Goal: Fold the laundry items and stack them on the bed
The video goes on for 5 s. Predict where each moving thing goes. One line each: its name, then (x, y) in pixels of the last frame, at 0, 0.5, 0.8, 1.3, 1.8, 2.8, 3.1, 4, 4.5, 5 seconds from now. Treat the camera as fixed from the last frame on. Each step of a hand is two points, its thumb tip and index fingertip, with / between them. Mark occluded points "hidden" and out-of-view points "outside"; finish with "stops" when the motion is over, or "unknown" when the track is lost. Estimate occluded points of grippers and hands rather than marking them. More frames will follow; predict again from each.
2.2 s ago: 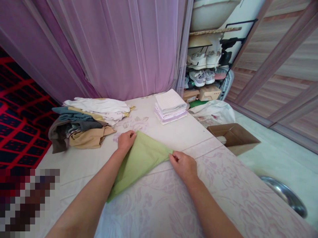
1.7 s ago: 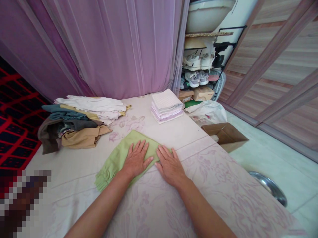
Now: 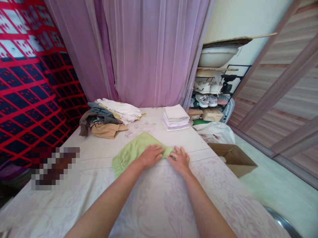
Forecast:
left hand: (161, 156)/(164, 151) (165, 157)/(166, 150) (165, 157)/(164, 148) (159, 156)/(163, 148) (155, 164)/(156, 162) (152, 164)/(154, 159) (151, 164)/(156, 157) (157, 164)/(157, 154) stops
right hand: (168, 157)/(168, 157) (176, 155)/(174, 153) (170, 159)/(167, 151) (171, 160)/(170, 152) (173, 159)/(166, 154) (156, 143)/(156, 139) (154, 143)/(155, 135) (155, 148)/(152, 142) (159, 146)/(164, 145) (159, 145)/(161, 145)

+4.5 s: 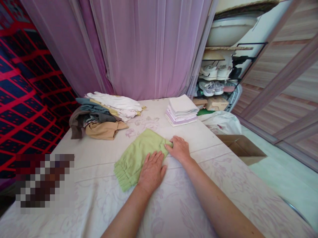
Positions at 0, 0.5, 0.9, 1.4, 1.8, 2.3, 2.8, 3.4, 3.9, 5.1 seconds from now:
light green shorts: (139, 154) (139, 153) (138, 154) (133, 164) (132, 161) (131, 163) (132, 162) (132, 163) (135, 164) (130, 162)
left hand: (165, 166)/(164, 155) (166, 167)/(164, 155) (163, 171)/(160, 157) (132, 143)/(129, 140) (126, 141)/(122, 135) (116, 148)/(118, 144) (128, 141)/(130, 138) (130, 144)/(132, 138) (132, 152)/(136, 147) (136, 185)/(135, 164)
right hand: (166, 144)/(170, 142) (166, 144)/(168, 143) (159, 148)/(158, 144) (143, 170)/(135, 167) (135, 178)/(129, 177) (136, 184)/(128, 181) (134, 185)/(127, 184) (123, 189)/(118, 187) (120, 199)/(116, 191) (133, 154)/(128, 151)

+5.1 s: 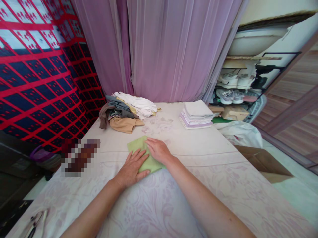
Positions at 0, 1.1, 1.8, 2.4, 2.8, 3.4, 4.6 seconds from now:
light green shorts: (146, 153) (152, 126) (151, 156) (153, 156) (155, 155) (155, 155) (151, 153)
left hand: (150, 173)/(149, 156) (142, 164)/(140, 148) (143, 163)/(142, 155) (142, 163)/(142, 155) (143, 163)/(142, 154) (142, 162)/(141, 154) (145, 159)/(138, 160)
right hand: (149, 147)/(144, 144) (162, 135)/(159, 135) (159, 146)/(159, 139) (163, 145)/(165, 138) (164, 145)/(167, 136) (162, 146)/(167, 137) (156, 165)/(153, 155)

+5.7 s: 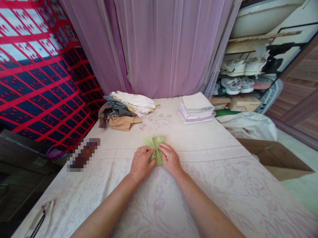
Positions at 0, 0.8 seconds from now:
left hand: (153, 159)/(156, 151) (148, 159)/(147, 146)
right hand: (163, 154)/(156, 148) (159, 142)/(160, 141)

